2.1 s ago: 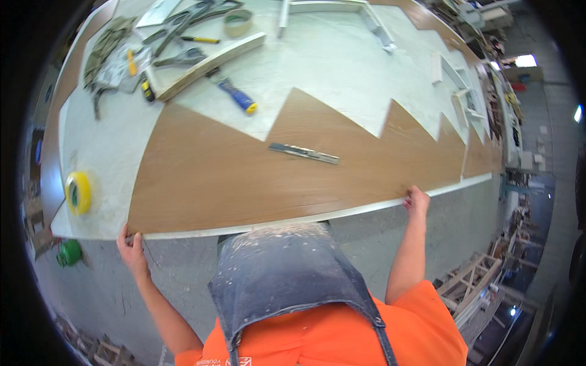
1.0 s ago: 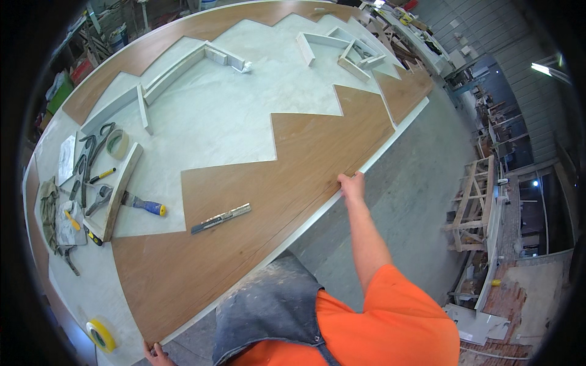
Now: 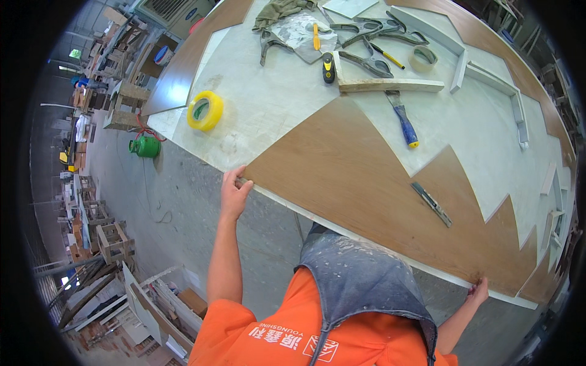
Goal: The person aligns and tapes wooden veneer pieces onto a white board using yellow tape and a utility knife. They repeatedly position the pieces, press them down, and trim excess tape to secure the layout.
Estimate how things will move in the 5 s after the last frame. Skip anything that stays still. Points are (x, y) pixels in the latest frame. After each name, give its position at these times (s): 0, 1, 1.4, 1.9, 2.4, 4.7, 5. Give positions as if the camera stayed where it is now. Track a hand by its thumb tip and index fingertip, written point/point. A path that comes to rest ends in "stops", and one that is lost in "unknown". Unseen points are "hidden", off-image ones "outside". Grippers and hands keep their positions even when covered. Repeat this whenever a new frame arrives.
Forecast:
left hand: (251, 184)/(245, 166) (251, 185)/(244, 167) (251, 184)/(244, 168) (251, 184)/(245, 169) (252, 184)/(246, 168) (240, 173)/(235, 160) (235, 177)/(231, 164)
right hand: (485, 276)/(481, 277) (485, 277)/(481, 279) (485, 277)/(482, 278) (485, 277)/(481, 278) (487, 275)/(483, 277) (473, 280)/(478, 285) (476, 275)/(477, 277)

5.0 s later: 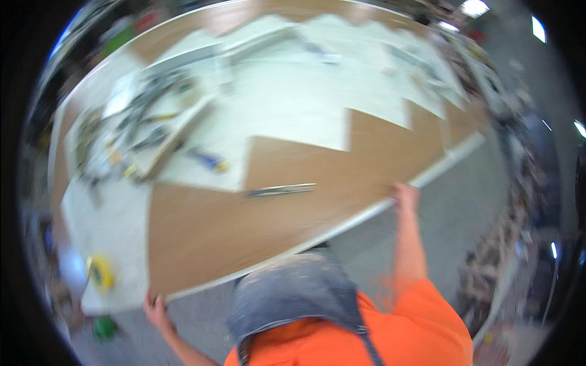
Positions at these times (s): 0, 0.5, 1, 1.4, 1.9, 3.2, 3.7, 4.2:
yellow tape roll: (101, 273) (101, 273) (100, 270) (177, 329) (309, 320) (373, 203) (377, 206) (373, 207)
left hand: (158, 295)/(148, 287) (126, 281)/(114, 275) (114, 284)/(108, 271) (172, 331)/(183, 307) (275, 320)/(264, 294) (146, 290)/(148, 291) (151, 283)/(152, 284) (153, 284)/(153, 284)
right hand: (398, 185)/(401, 186) (408, 180)/(416, 173) (381, 209)/(388, 194) (252, 296)/(215, 258) (326, 288)/(293, 278) (379, 212)/(382, 201) stops

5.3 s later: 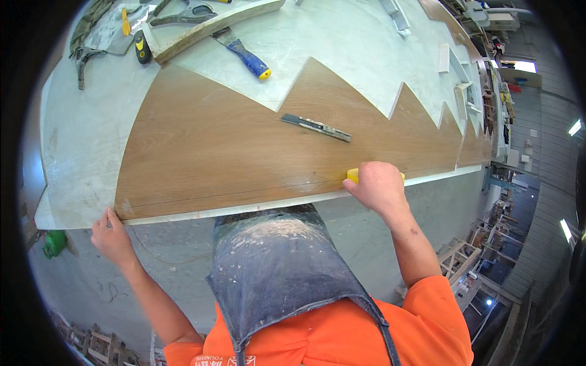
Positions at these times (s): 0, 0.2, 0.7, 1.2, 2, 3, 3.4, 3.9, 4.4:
yellow tape roll: (374, 178) (371, 175) (366, 180) (378, 182) (386, 181) (451, 170) (456, 171) (473, 169) (472, 170)
left hand: (112, 210)/(106, 212) (113, 210)/(91, 220) (133, 166)/(104, 162) (136, 168)/(110, 162) (224, 152)/(202, 138) (305, 142)/(278, 134) (290, 145)/(264, 139) (383, 176)/(375, 179) (444, 173)/(445, 173)
right hand: (350, 183)/(368, 184) (349, 181)/(367, 182) (356, 180)/(375, 178) (372, 185)/(381, 179) (396, 187)/(383, 179) (454, 176)/(452, 169) (461, 175)/(455, 167) (478, 176)/(470, 163) (475, 174)/(469, 164)

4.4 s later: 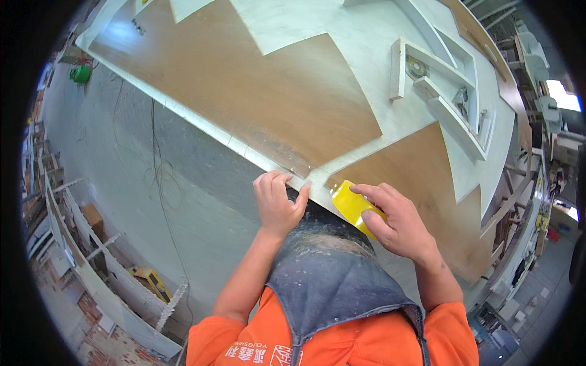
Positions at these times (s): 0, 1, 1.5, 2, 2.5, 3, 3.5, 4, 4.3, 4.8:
left hand: (305, 187)/(290, 177) (311, 182)/(294, 178) (311, 182)/(295, 179) (311, 184)/(295, 180) (312, 183)/(293, 168) (314, 184)/(310, 159) (314, 186)/(316, 164) (256, 135)/(232, 110) (205, 92)/(180, 83) unknown
right hand: (362, 226)/(355, 189) (330, 194)/(336, 184) (323, 188)/(342, 193) (318, 186)/(339, 188) (306, 184)/(335, 187) (311, 182)/(336, 186) (321, 191)/(338, 173) (333, 198)/(346, 164) (339, 203)/(349, 168) (377, 223)/(387, 200)

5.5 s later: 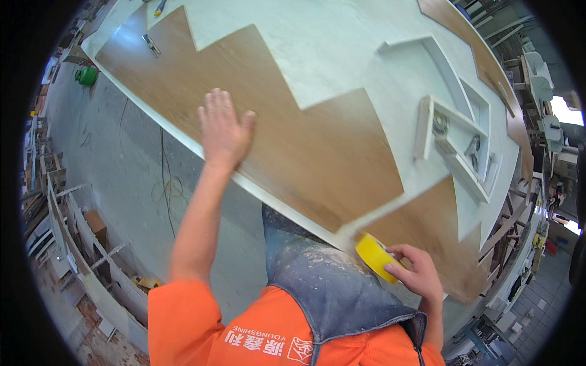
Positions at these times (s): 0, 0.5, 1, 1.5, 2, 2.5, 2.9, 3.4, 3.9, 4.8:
yellow tape roll: (380, 258) (377, 261) (383, 259) (370, 245) (382, 254) (378, 259) (379, 260) (377, 261) (378, 260) (372, 269)
metal utility knife: (151, 45) (151, 45) (151, 45) (151, 45) (224, 91) (363, 215) (355, 217) (348, 216) (360, 200) (399, 276)
left hand: (252, 114)/(222, 92) (352, 192)/(331, 164) (372, 233)/(367, 223) (378, 254)/(388, 240) (378, 253)/(378, 233) (365, 255)/(358, 232) (368, 257)/(358, 234) (368, 260)/(359, 234) (366, 259)/(358, 235) (347, 249)/(342, 230)
right hand: (386, 269)/(390, 253) (380, 261)/(381, 249) (361, 187)/(354, 157) (162, 65)/(164, 48) (255, 97)/(256, 87) (392, 202)/(380, 196) (382, 196)/(366, 196) (371, 196)/(357, 193) (384, 179)/(370, 178) (376, 282)/(380, 265)

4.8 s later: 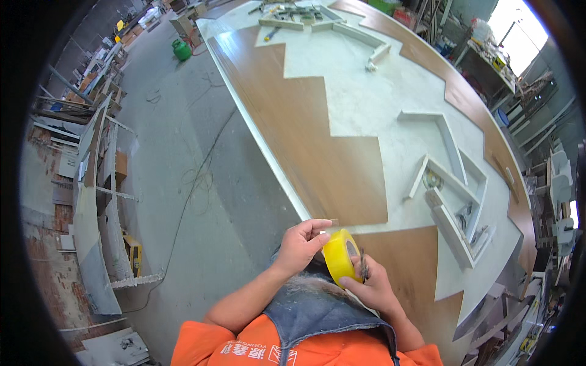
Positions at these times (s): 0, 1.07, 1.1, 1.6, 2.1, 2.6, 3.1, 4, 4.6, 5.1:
yellow tape roll: (342, 258) (236, 64) (238, 62) (252, 45) stops
metal utility knife: (363, 266) (246, 45) (249, 43) (270, 34) (224, 32) (211, 33) (211, 34) (224, 35) (205, 34) (165, 129)
left hand: (328, 236)/(330, 222) (190, 85)/(193, 85) (189, 84)/(192, 84) (206, 51)/(206, 49) (212, 48)/(217, 47) (212, 46)/(211, 49) (212, 44)/(211, 48) (222, 35)/(223, 38) (204, 49)/(208, 51) (179, 122)/(180, 125)
right hand: (342, 279)/(351, 266) (247, 69)/(254, 70) (250, 66)/(256, 68) (273, 51)/(275, 52) (223, 44)/(226, 44) (220, 42)/(220, 41) (221, 43)/(221, 42) (222, 46)/(227, 46) (205, 48)/(213, 50) (183, 130)/(185, 132)

